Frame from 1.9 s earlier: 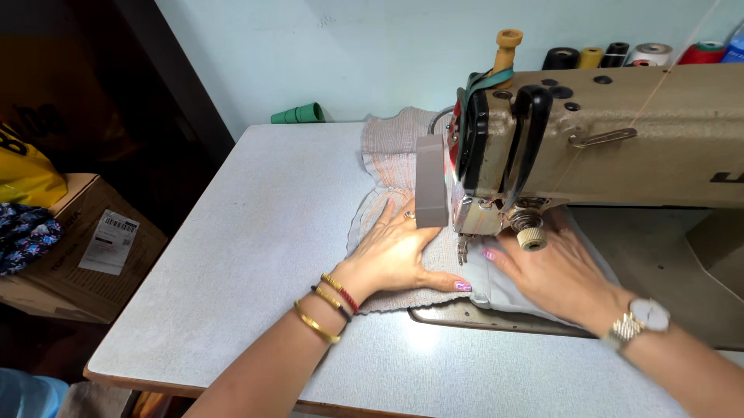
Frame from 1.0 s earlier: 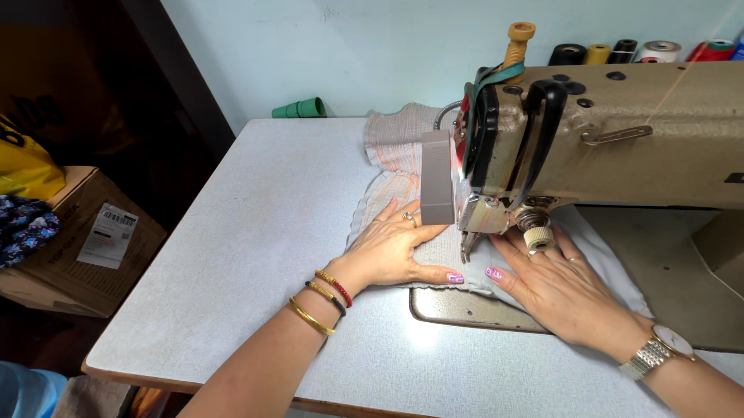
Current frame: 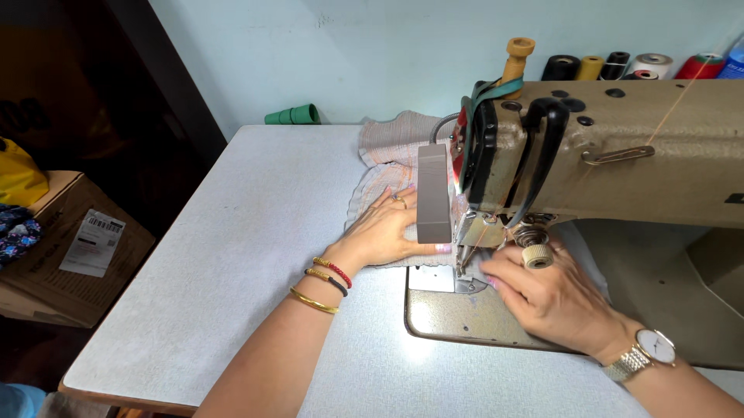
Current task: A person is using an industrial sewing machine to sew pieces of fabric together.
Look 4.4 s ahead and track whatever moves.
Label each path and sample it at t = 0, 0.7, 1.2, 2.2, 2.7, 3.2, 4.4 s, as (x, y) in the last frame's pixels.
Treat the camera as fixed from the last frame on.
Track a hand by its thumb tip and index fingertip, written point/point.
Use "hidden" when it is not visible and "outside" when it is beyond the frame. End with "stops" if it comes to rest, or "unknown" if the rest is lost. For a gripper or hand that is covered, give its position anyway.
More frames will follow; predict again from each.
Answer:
light gray garment with smocked panel: (407, 183) (401, 210) (301, 316) (463, 396) (469, 390) (472, 380) (469, 347)
left hand: (446, 251)/(453, 215) (413, 247)/(358, 251) (401, 351)/(371, 345) (490, 362)/(453, 274) (491, 354)/(451, 269) (475, 326)/(451, 266) (445, 265)/(453, 236)
right hand: (497, 278)/(482, 267) (492, 302)/(482, 303) (486, 366)/(499, 358) (496, 348)/(502, 287) (499, 336)/(503, 277) (502, 327)/(502, 270) (500, 282)/(498, 240)

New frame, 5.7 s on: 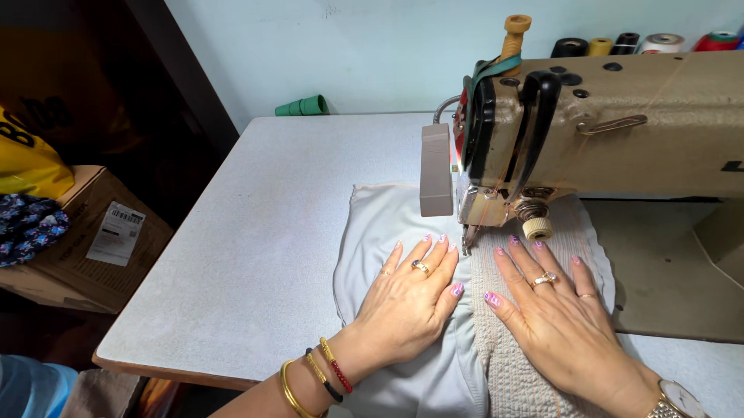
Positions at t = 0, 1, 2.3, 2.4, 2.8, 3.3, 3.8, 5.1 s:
light gray garment with smocked panel: (474, 316) (472, 300) (473, 289) (474, 290) (471, 290) (468, 285) (470, 279) (471, 277)
left hand: (456, 293)/(454, 253) (454, 265)/(452, 229) (456, 244)/(445, 245) (463, 274)/(460, 265) (443, 280)/(454, 270) (439, 261)/(452, 253) (437, 235)/(455, 229) (452, 280)/(451, 262)
right hand: (496, 308)/(499, 254) (494, 281)/(496, 234) (495, 244)/(514, 266) (486, 271)/(490, 239) (490, 303)/(494, 249) (491, 284)/(493, 236) (488, 262)/(491, 235) (495, 287)/(496, 238)

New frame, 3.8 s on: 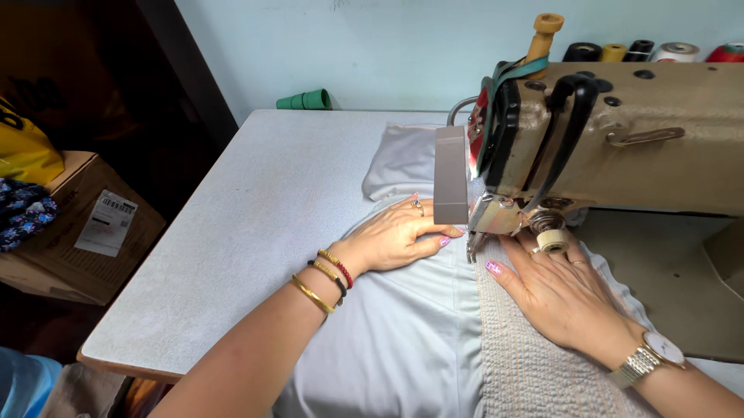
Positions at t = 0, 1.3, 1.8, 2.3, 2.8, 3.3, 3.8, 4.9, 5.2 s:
light gray garment with smocked panel: (474, 288) (476, 286) (473, 274) (471, 264) (473, 267) (464, 258) (459, 241) (451, 240) (447, 238)
left hand: (442, 241)/(461, 236) (457, 289)/(456, 271) (448, 265)/(457, 245) (450, 234)/(455, 225) (459, 307)/(456, 262) (447, 288)/(452, 248) (444, 263)/(453, 229) (467, 284)/(458, 246) (460, 283)/(459, 241)
right hand: (494, 271)/(497, 243) (500, 298)/(503, 246) (496, 276)/(500, 239) (489, 248)/(496, 234) (492, 302)/(491, 250) (493, 291)/(492, 242) (495, 266)/(494, 243) (493, 286)/(501, 271) (493, 269)/(509, 275)

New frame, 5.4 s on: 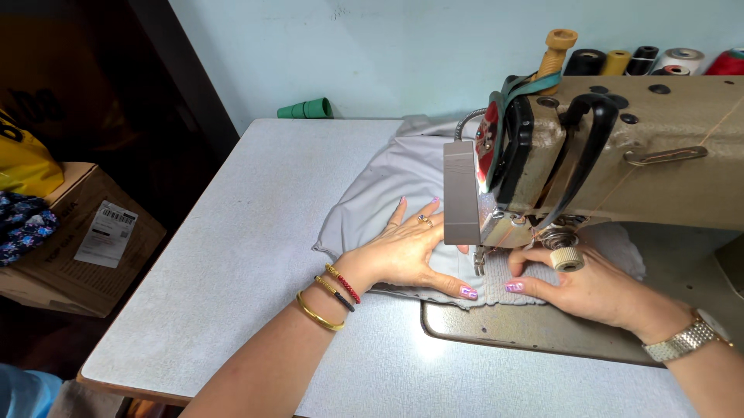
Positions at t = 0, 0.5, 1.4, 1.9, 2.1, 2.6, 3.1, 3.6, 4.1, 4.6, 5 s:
light gray garment with smocked panel: (451, 253) (456, 247) (429, 186) (424, 206) (416, 234) (377, 362) (425, 372) (492, 399) (491, 399) (486, 377) (483, 365)
left hand: (469, 298)/(469, 251) (470, 289)/(470, 247) (468, 253)/(469, 196) (419, 214)/(406, 187) (415, 264)/(370, 253) (411, 318)/(407, 298) (459, 347)/(464, 298) (493, 372)/(483, 298) (505, 362)/(476, 287) (507, 333)/(472, 265) (503, 311)/(470, 250)
right hand: (512, 283)/(523, 283) (510, 278)/(516, 266) (507, 255)/(503, 228) (517, 263)/(498, 246) (523, 285)/(515, 280) (505, 389)/(492, 364) (475, 356)/(509, 298) (515, 362)/(512, 303) (531, 352)/(514, 296) (535, 320)/(513, 273) (536, 299)/(513, 257)

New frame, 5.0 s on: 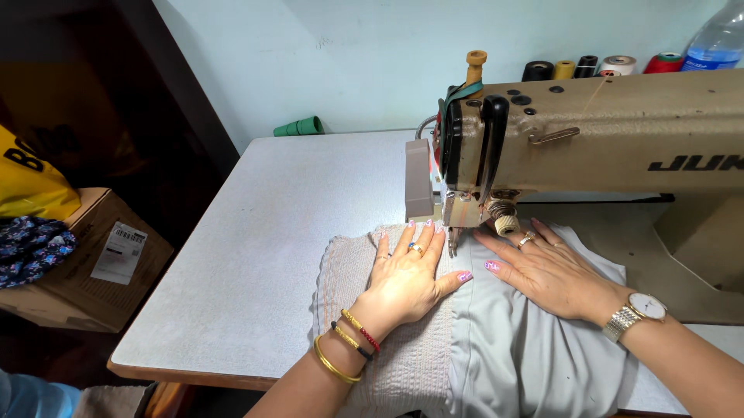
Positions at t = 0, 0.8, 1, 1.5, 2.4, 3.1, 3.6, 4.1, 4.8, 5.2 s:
light gray garment with smocked panel: (456, 325) (457, 314) (457, 323) (459, 326) (457, 313) (455, 297) (454, 290) stops
left hand: (466, 275)/(441, 232) (463, 279)/(439, 238) (464, 309)/(445, 260) (464, 314)/(441, 256) (466, 280)/(437, 235) (464, 256)/(436, 216) (457, 259)/(427, 214) (449, 267)/(420, 213) (447, 291)/(438, 250) (456, 299)/(434, 250)
right hand: (495, 266)/(477, 235) (482, 265)/(479, 240) (469, 304)/(468, 262) (477, 299)/(473, 258) (475, 265)/(473, 238) (463, 238)/(466, 226) (476, 242)/(460, 240) (480, 246)/(458, 231) (455, 296)/(469, 251) (463, 307)/(469, 259)

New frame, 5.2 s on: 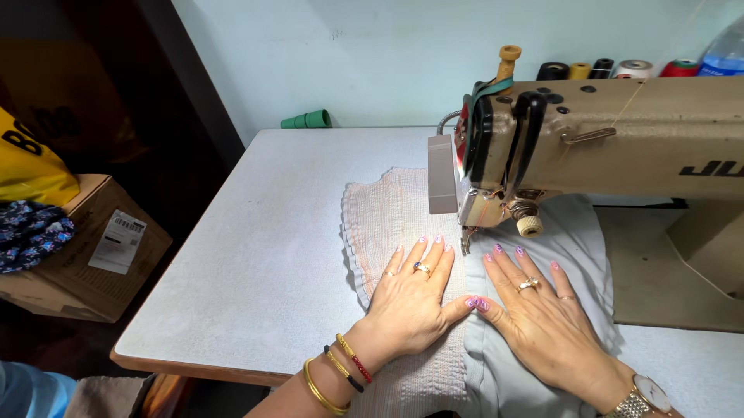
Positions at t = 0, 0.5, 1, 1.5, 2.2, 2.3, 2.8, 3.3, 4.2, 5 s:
light gray garment with smocked panel: (471, 290) (470, 287) (469, 292) (470, 281) (471, 282) (472, 281) (471, 278) (471, 270) (477, 263) (472, 264)
left hand: (474, 301)/(450, 250) (475, 297)/(450, 246) (475, 282)/(448, 233) (476, 259)/(445, 222) (473, 294)/(463, 259) (473, 301)/(461, 258) (477, 298)/(453, 247) (478, 277)/(451, 234) (483, 265)/(451, 221) (479, 310)/(456, 245)
right hand: (479, 308)/(487, 260) (481, 305)/(488, 256) (490, 289)/(487, 245) (487, 261)/(485, 234) (481, 305)/(486, 264) (489, 311)/(490, 261) (500, 296)/(494, 253) (500, 269)/(488, 239) (488, 236)/(495, 223) (497, 296)/(503, 248)

